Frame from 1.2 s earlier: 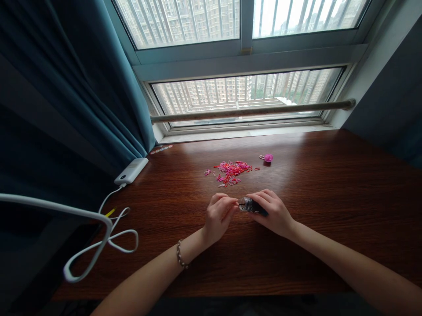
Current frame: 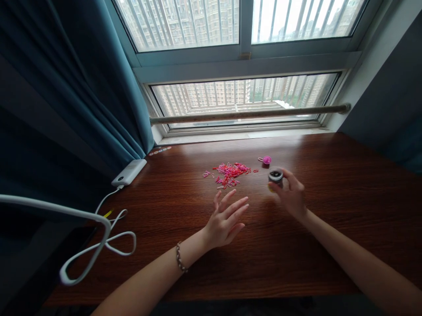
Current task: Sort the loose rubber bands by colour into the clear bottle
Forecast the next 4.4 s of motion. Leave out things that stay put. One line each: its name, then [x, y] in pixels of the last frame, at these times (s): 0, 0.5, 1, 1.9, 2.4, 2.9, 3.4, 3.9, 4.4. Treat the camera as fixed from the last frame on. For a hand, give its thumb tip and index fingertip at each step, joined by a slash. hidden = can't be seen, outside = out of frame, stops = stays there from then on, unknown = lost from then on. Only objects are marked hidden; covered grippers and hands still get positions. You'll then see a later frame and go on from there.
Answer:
clear plastic bottle: [275, 180] [304, 164] [298, 161] stops
left hand: [242, 224]/[249, 208] [236, 212]/[241, 201] [224, 197]/[228, 191] [219, 192]/[222, 182] [224, 198]/[231, 191] [223, 195]/[225, 185] [218, 190]/[220, 185] [218, 191]/[222, 190] [222, 195]/[224, 196]
right hand: [272, 183]/[278, 170] [303, 162]/[311, 155] [291, 167]/[304, 157] [267, 186]/[265, 178] [239, 195]/[233, 184] [240, 194]/[236, 185] [243, 188]/[240, 183] [246, 183]/[242, 180] [248, 179]/[244, 182]

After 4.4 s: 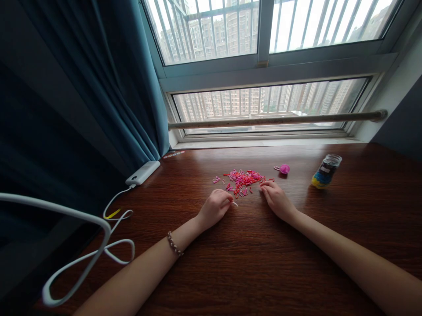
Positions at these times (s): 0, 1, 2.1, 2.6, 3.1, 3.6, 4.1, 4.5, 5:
pale pink rubber band: [235, 204] [244, 224] [244, 224] [244, 224] [244, 224] hidden hidden hidden hidden
small bunch of pink rubber bands: [229, 188] hidden [225, 190] [243, 214] [240, 220] stops
left hand: [233, 203]/[235, 205] [231, 200]/[233, 190] [226, 195]/[229, 189] [240, 215]/[242, 215] [229, 198]/[232, 197] [226, 195]/[231, 193] [243, 220]/[248, 221] [222, 191]/[221, 181] [222, 189]/[220, 176]
right hand: [263, 188]/[258, 191] [248, 208]/[242, 194] [248, 208]/[242, 195] [254, 197]/[248, 189] [258, 192]/[252, 188] [252, 210]/[242, 206] [247, 209]/[241, 199] [255, 216]/[247, 216] [254, 207]/[249, 210]

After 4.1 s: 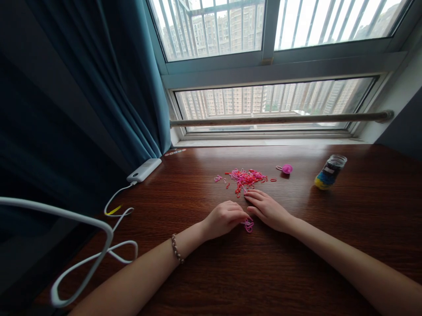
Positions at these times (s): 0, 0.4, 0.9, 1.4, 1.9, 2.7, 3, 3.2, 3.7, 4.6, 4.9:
left hand: [245, 219]/[250, 220] [224, 189]/[223, 179] [223, 188]/[222, 175] [227, 180]/[221, 176] [225, 186]/[225, 187] [225, 186]/[226, 183] [225, 189]/[224, 190] [228, 189]/[227, 190] [246, 215]/[247, 215] [245, 214]/[246, 214] [242, 204]/[247, 192]
right hand: [249, 209]/[243, 198] [257, 216]/[249, 215] [256, 207]/[251, 209] [256, 206]/[252, 210] [249, 195]/[242, 190] [249, 195]/[242, 192] [249, 195]/[242, 188] [249, 195]/[242, 188] [250, 193]/[244, 191] [253, 187]/[247, 190] [250, 192]/[243, 188]

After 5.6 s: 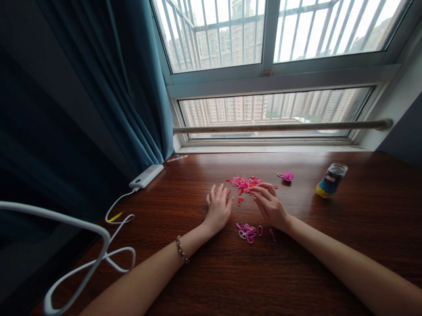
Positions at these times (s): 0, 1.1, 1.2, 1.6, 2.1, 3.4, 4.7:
left hand: [233, 198]/[230, 189] [232, 197]/[231, 188] [231, 197]/[226, 186] [243, 208]/[243, 195] [239, 202]/[237, 191] [240, 207]/[242, 207] [237, 190]/[238, 185]
right hand: [256, 201]/[247, 194] [255, 196]/[251, 200] [257, 194]/[252, 195] [249, 198]/[243, 191] [255, 191]/[248, 187] [257, 198]/[255, 213] [269, 184]/[262, 184]

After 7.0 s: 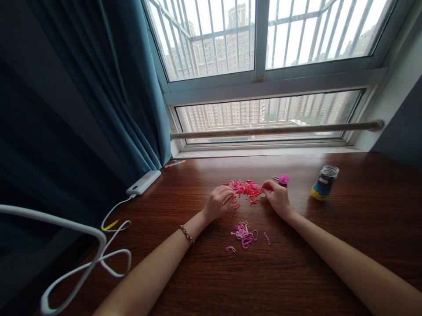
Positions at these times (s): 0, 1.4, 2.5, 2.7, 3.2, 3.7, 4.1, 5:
left hand: [234, 198]/[236, 198] [230, 192]/[233, 191] [228, 189]/[227, 190] [234, 197]/[237, 197] [233, 202]/[240, 200] [224, 193]/[232, 189] [242, 203]/[244, 204] [239, 202]/[240, 199]
right hand: [263, 187]/[262, 188] [259, 194]/[254, 191] [249, 205]/[238, 204] [250, 204]/[240, 203] [258, 196]/[248, 195] [249, 200]/[240, 190] [250, 194]/[244, 188] [259, 189]/[254, 207]

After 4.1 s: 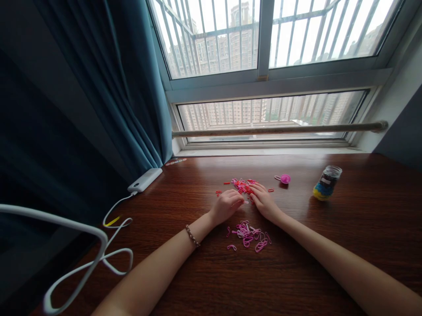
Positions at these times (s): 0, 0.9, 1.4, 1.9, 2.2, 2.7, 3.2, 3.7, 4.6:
left hand: [243, 203]/[245, 204] [240, 202]/[242, 199] [228, 185]/[231, 182] [232, 187]/[237, 183] [229, 184]/[233, 180] [227, 180]/[229, 179] [228, 182]/[232, 181] [231, 183]/[233, 183] [248, 198]/[255, 196]
right hand: [252, 194]/[245, 188] [260, 189]/[256, 207] [267, 181]/[261, 183] [262, 183]/[255, 187] [270, 177]/[260, 183] [267, 183]/[267, 180] [268, 181]/[268, 182] [268, 180]/[265, 183] [262, 184]/[262, 186]

